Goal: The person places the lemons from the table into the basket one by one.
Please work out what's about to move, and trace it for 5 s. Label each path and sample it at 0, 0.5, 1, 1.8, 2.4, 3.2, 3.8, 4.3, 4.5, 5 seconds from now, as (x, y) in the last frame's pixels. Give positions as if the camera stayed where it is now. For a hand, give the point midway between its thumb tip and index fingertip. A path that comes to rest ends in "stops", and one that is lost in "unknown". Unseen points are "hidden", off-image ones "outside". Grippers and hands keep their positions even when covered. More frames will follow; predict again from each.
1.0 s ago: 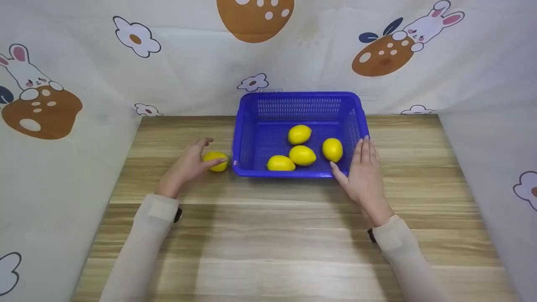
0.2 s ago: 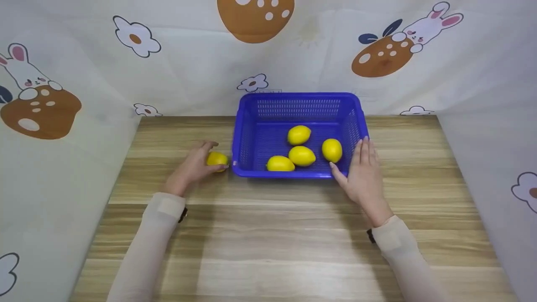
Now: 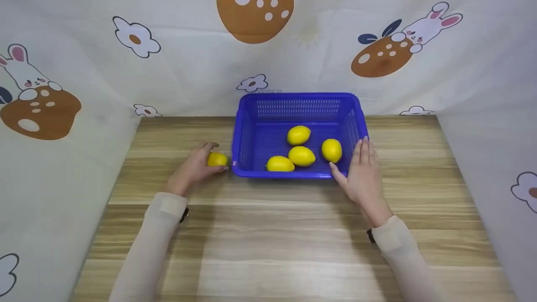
yellow lemon: (216, 161) (217, 161) (218, 161) (218, 162) (215, 158) (212, 152) (210, 146) (210, 139) (211, 136) (215, 130)
left hand: (219, 158) (221, 160) (221, 163) (221, 165) (218, 161) (214, 155) (213, 148) (213, 141) (214, 140) (219, 132)

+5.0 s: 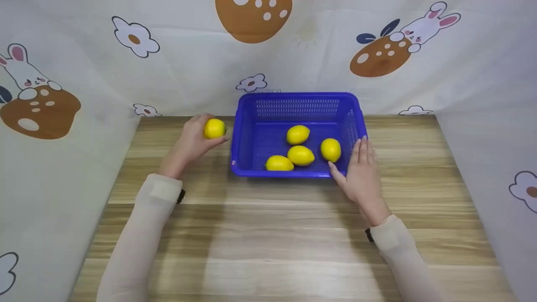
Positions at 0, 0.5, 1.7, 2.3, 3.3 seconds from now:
yellow lemon: (214, 129) (221, 123) (241, 111) (254, 110) (270, 109)
left hand: (218, 132) (226, 127) (245, 114) (258, 114) (274, 114)

